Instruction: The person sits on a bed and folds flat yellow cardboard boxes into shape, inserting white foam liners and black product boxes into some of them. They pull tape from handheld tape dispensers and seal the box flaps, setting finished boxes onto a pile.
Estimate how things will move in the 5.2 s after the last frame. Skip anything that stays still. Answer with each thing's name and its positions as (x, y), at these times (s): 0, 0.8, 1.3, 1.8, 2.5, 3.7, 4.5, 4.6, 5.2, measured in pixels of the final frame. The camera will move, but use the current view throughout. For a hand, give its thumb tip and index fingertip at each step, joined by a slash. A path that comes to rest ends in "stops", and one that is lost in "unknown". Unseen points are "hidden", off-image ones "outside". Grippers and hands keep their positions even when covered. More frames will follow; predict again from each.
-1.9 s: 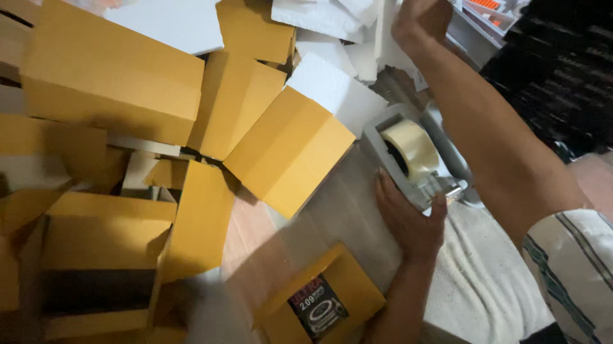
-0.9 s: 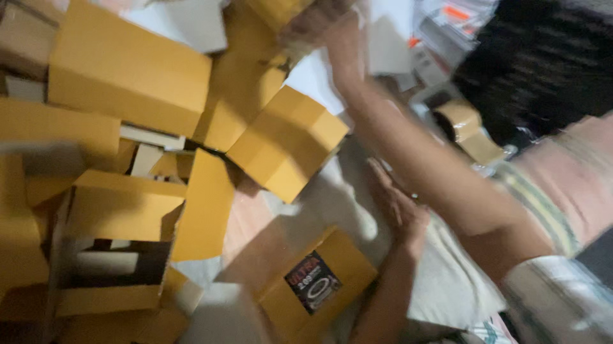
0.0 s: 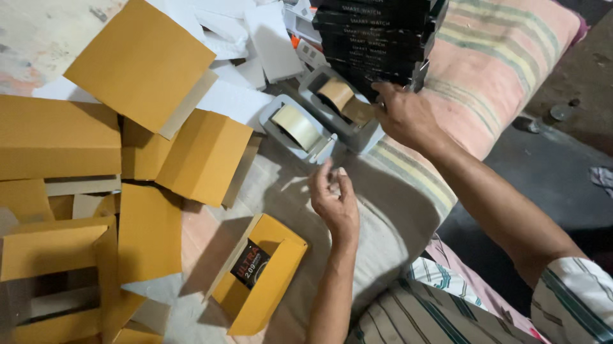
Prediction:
grey dispenser with clear tape: (298, 131) (298, 131) (298, 131) (296, 135) (273, 139) stops
grey dispenser with brown tape: (342, 108) (339, 110) (339, 108) (339, 109) (335, 112) (324, 119) (326, 124) stops
left hand: (342, 172)/(328, 159) (371, 155)/(371, 143) (372, 153)/(367, 142) (347, 152)/(293, 167) (352, 157)/(314, 155) (340, 157)/(331, 148) (334, 166)/(324, 159) (334, 180)/(327, 173) (302, 259)/(289, 253)
right hand: (376, 106)/(378, 86) (359, 110)/(362, 103) (376, 112)/(379, 103) (368, 111)/(371, 104) (362, 111)/(367, 103) (352, 142)/(364, 126) (360, 169)/(369, 155) (361, 169)/(366, 160) (360, 168)/(366, 164)

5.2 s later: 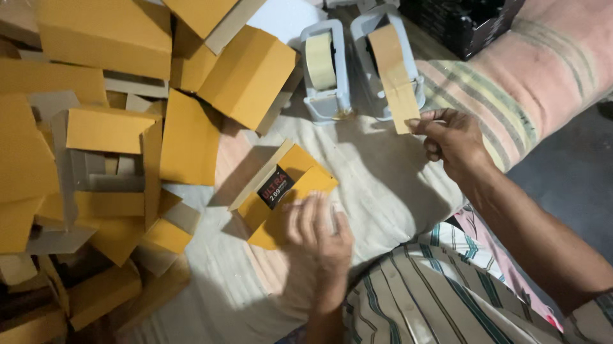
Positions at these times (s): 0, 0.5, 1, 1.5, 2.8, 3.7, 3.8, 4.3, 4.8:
small yellow cardboard box: (285, 195) (283, 196) (299, 196) (297, 203) (427, 178) (429, 186) (430, 185) (433, 187) (435, 185)
left hand: (334, 203)/(322, 194) (275, 202)/(237, 162) (298, 197)/(279, 169) (300, 203)/(281, 180) (420, 169)/(412, 161) (422, 179)/(403, 172) (424, 179)/(404, 172) (429, 181)/(407, 174) (430, 181)/(406, 172)
right hand: (415, 122)/(423, 120) (419, 119)/(426, 115) (427, 120)/(433, 115) (429, 117)/(430, 116) (424, 119)/(436, 110) (426, 139)/(440, 132) (427, 139)/(441, 131) (429, 143)/(444, 138) (427, 152)/(472, 138)

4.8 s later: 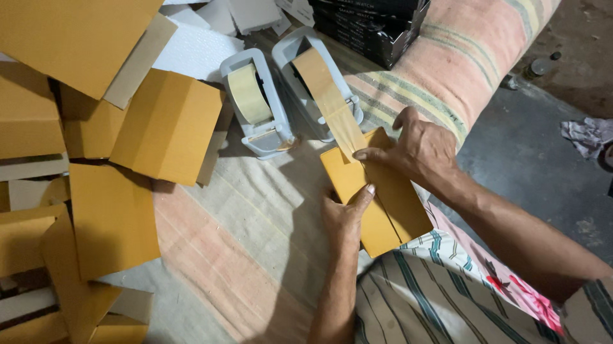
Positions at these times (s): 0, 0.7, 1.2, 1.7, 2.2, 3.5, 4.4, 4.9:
small yellow cardboard box: (375, 195) (367, 194) (361, 199) (358, 192) (338, 157) (345, 166) (363, 189) (363, 189)
left hand: (371, 184)/(348, 179) (357, 185)/(342, 177) (343, 169)/(331, 157) (345, 167)/(331, 154) (346, 180)/(311, 152) (345, 182)/(337, 164) (310, 192)/(317, 177) (316, 169)/(322, 155)
right hand: (361, 158)/(396, 135) (340, 158)/(367, 135) (341, 161)/(365, 137) (342, 161)/(357, 136) (345, 175)/(356, 126) (365, 184)/(356, 139) (370, 160)/(368, 138) (377, 160)/(369, 136)

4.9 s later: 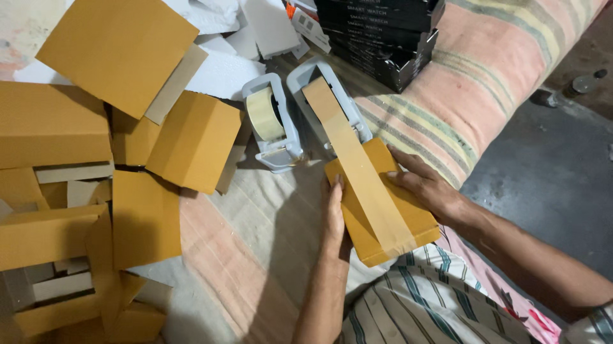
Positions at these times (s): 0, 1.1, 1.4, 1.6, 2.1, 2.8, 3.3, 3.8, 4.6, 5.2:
small yellow cardboard box: (381, 203) (382, 198) (381, 198) (374, 196) (371, 194) (377, 194) (381, 190) (384, 196) (381, 202) (376, 190)
left hand: (336, 181)/(343, 168) (337, 182)/(330, 166) (337, 182)/(330, 165) (339, 182)/(327, 163) (347, 181)/(330, 159) (350, 181)/(334, 159) (353, 181)/(333, 162) (352, 180)/(333, 157) (358, 196)/(337, 177) (374, 211)/(345, 195)
right hand: (395, 175)/(390, 151) (400, 179)/(392, 147) (400, 181)/(391, 147) (393, 206)/(398, 158) (345, 213)/(354, 147) (351, 224)/(359, 156) (402, 244)/(402, 198) (368, 165)/(372, 135) (374, 182)/(384, 145) (383, 179)/(399, 159)

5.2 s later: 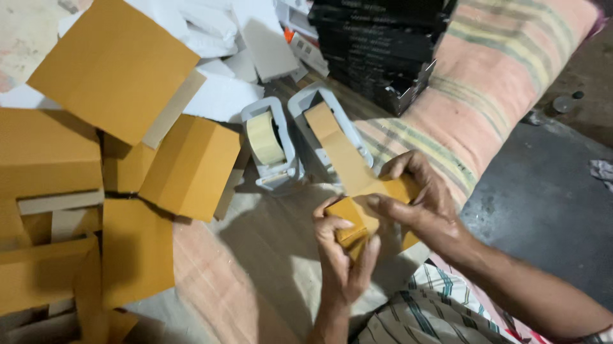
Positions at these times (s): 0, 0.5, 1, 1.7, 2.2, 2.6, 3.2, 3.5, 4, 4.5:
small yellow cardboard box: (374, 212) (369, 203) (392, 246) (400, 247) (392, 225) (391, 224) (409, 233) (418, 229) (412, 226) (409, 225)
left hand: (373, 234)/(343, 217) (382, 216)/(342, 191) (369, 233)/(361, 205) (361, 236)/(353, 211) (360, 224)/(338, 204) (360, 226)/(338, 206) (367, 228)/(353, 209) (377, 226)/(355, 204) (376, 226)/(350, 203) (375, 228)/(349, 202)
right hand: (381, 201)/(395, 181) (400, 163)/(387, 174) (452, 215)/(398, 217) (404, 215)/(394, 191) (409, 204)/(399, 182) (409, 201)/(397, 183) (427, 203)/(422, 190) (442, 203)/(438, 188) (436, 203)/(425, 185) (432, 203)/(420, 181)

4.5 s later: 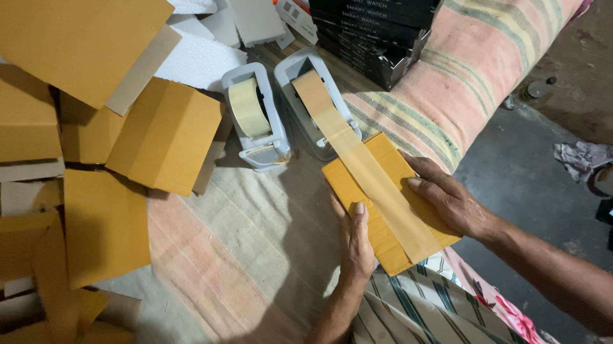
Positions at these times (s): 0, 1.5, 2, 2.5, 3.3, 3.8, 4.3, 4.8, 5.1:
small yellow cardboard box: (391, 203) (376, 195) (368, 194) (373, 188) (366, 199) (370, 216) (373, 225) (370, 226) (377, 232)
left hand: (359, 205)/(332, 180) (352, 203)/(323, 180) (349, 198)/(322, 176) (349, 194)/(322, 171) (334, 169)/(310, 160) (328, 167)/(321, 158) (323, 152)/(322, 147) (334, 152)/(333, 152) (334, 154)/(335, 156)
right hand: (414, 181)/(403, 159) (396, 305)/(393, 222) (352, 231)/(346, 158) (391, 256)/(383, 202) (343, 156)/(348, 139) (342, 164)/(355, 145) (346, 181)/(354, 161) (343, 190)/(355, 165) (345, 187)/(360, 167)

